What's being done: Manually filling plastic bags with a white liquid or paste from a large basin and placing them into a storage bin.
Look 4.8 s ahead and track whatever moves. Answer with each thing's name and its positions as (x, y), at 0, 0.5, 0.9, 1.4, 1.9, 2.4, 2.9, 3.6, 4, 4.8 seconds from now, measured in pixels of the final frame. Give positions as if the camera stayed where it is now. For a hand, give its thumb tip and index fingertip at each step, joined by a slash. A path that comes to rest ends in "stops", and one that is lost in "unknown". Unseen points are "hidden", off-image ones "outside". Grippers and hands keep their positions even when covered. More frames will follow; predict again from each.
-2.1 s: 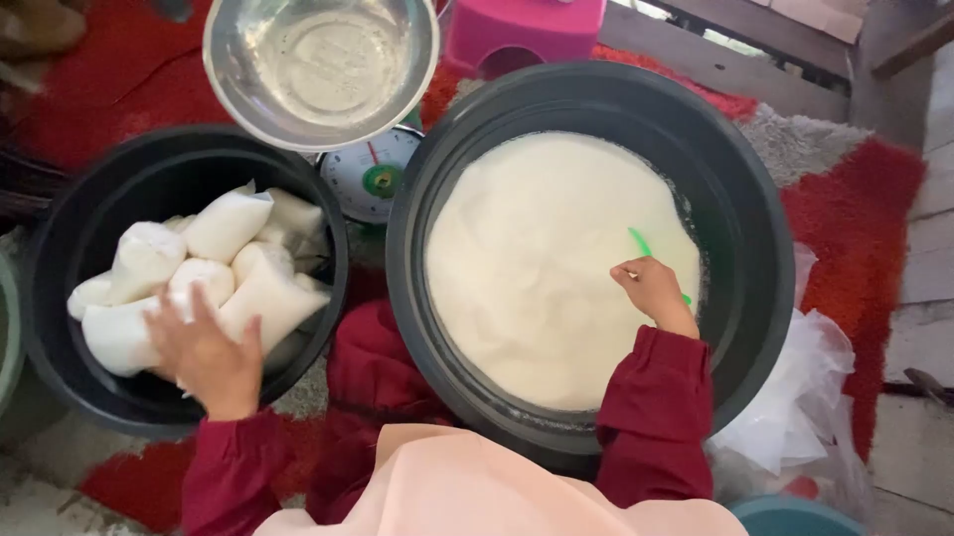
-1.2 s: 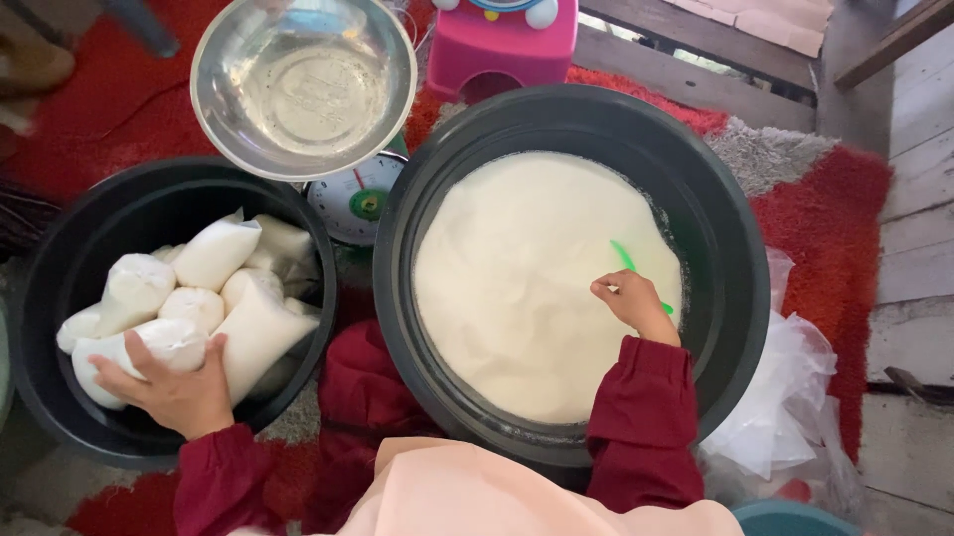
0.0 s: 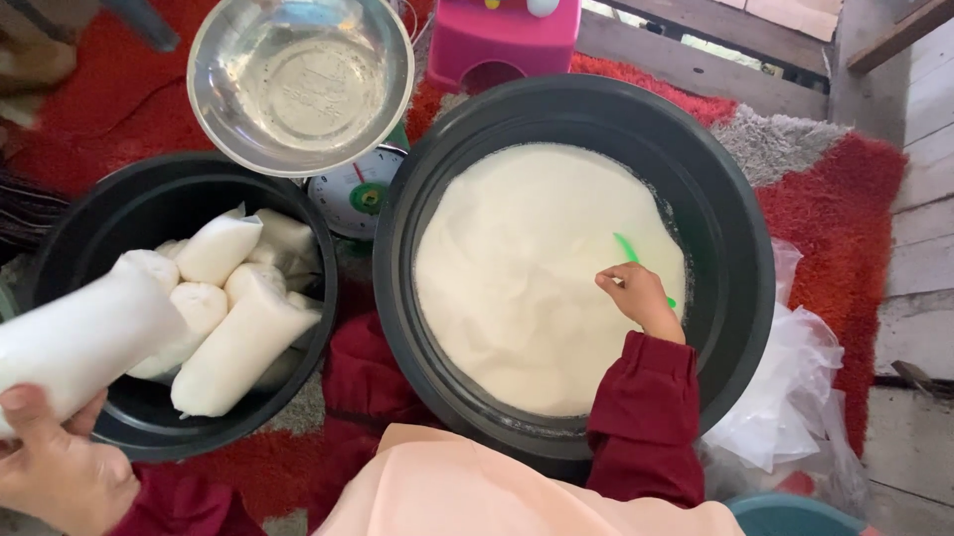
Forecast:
plastic bag filled with white granules: (82, 342) (449, 268) (551, 254) (553, 255) (543, 257) (545, 256) (543, 246) (547, 255) (547, 259) (546, 263)
left hand: (9, 388)/outside (441, 286)/(418, 217) (557, 267)/(551, 219) (556, 268)/(552, 251) (530, 238)/(533, 239) (532, 256)/(532, 238) (528, 242)/(520, 254) (548, 262)/(536, 268) (548, 265)/(538, 268) (543, 275)/(544, 255)
right hand: (602, 281)/(603, 281) (562, 286)/(579, 225) (528, 304)/(570, 222) (529, 293)/(563, 235) (529, 292)/(556, 239) (526, 290)/(552, 241) (526, 279)/(561, 236) (557, 262)/(554, 252) (558, 260)/(558, 263) (569, 255)/(563, 257)

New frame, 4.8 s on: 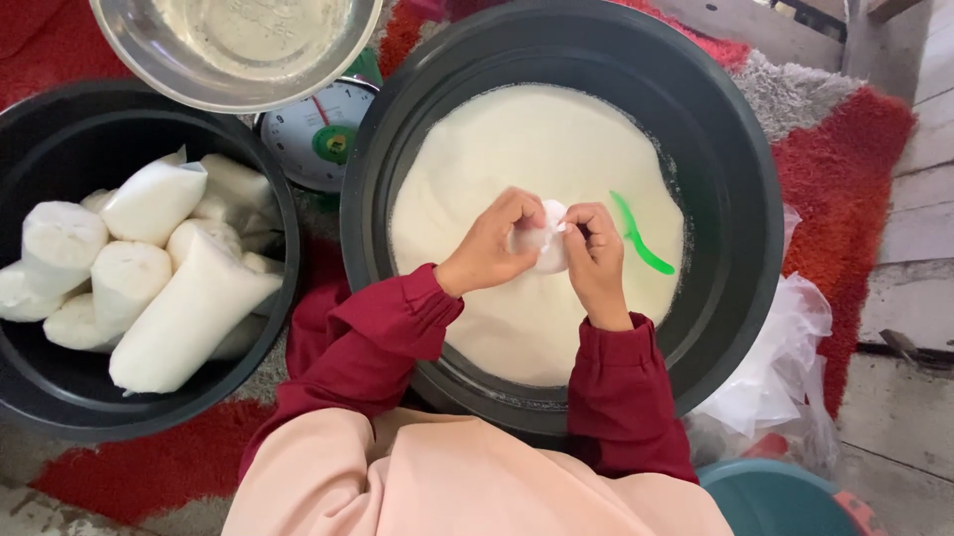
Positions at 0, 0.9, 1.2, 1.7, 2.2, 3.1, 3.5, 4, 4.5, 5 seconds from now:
left hand: (538, 248)/(541, 225) (533, 235)/(540, 224) (541, 235)/(541, 234) (532, 224)/(535, 227) (525, 220)/(543, 225) (560, 238)/(563, 217) (532, 211)/(555, 212) (527, 204)/(541, 194) (549, 219)/(550, 216) (545, 216)/(546, 215)
right hand: (567, 224)/(560, 227) (561, 243)/(572, 224) (558, 244)/(567, 234) (568, 231)/(570, 233) (577, 223)/(576, 225) (580, 219)/(571, 224) (595, 217)/(578, 216) (574, 219)/(575, 217) (589, 221)/(592, 222) (578, 230)/(585, 219)

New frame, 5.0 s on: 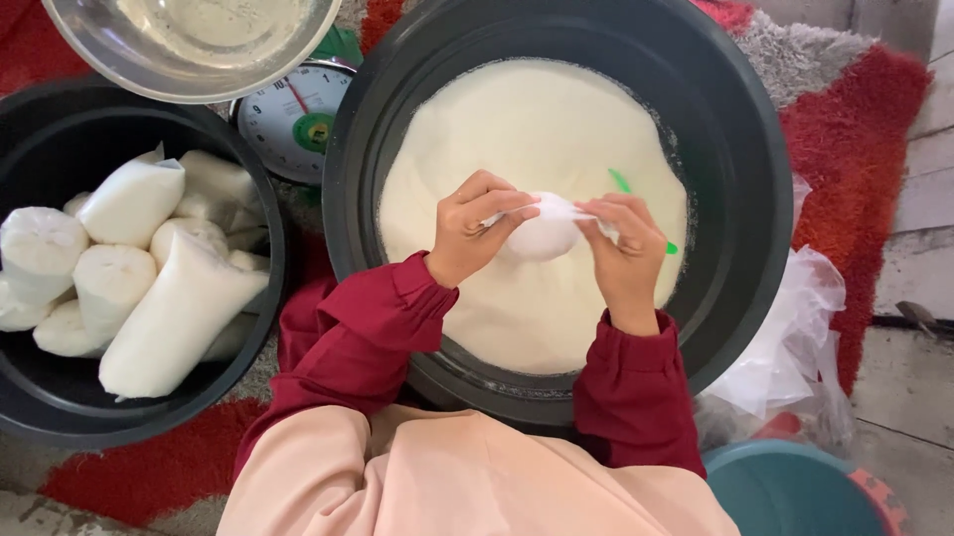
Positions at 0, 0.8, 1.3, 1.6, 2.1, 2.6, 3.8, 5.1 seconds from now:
plastic bag filled with white granules: (544, 226) (548, 228) (550, 230) (547, 227) (566, 240) (551, 232) (568, 193) (674, 195)
green plastic scoop: (628, 191) (628, 191) (628, 191) (628, 191) (628, 191) (643, 205) (658, 201) hidden
left hand: (535, 205)/(535, 204) (536, 207)/(538, 206) (537, 207)/(541, 204) (550, 228)/(533, 188) (574, 242)/(583, 230) (553, 220)/(565, 221) (484, 132)/(517, 155) (515, 173)/(546, 170)
right hand: (571, 218)/(578, 206) (587, 251)/(637, 158) (590, 236)/(615, 185) (580, 220)/(582, 215) (672, 192)/(664, 176) (657, 229)/(664, 217) (644, 196)/(640, 178) (764, 223)/(746, 186)

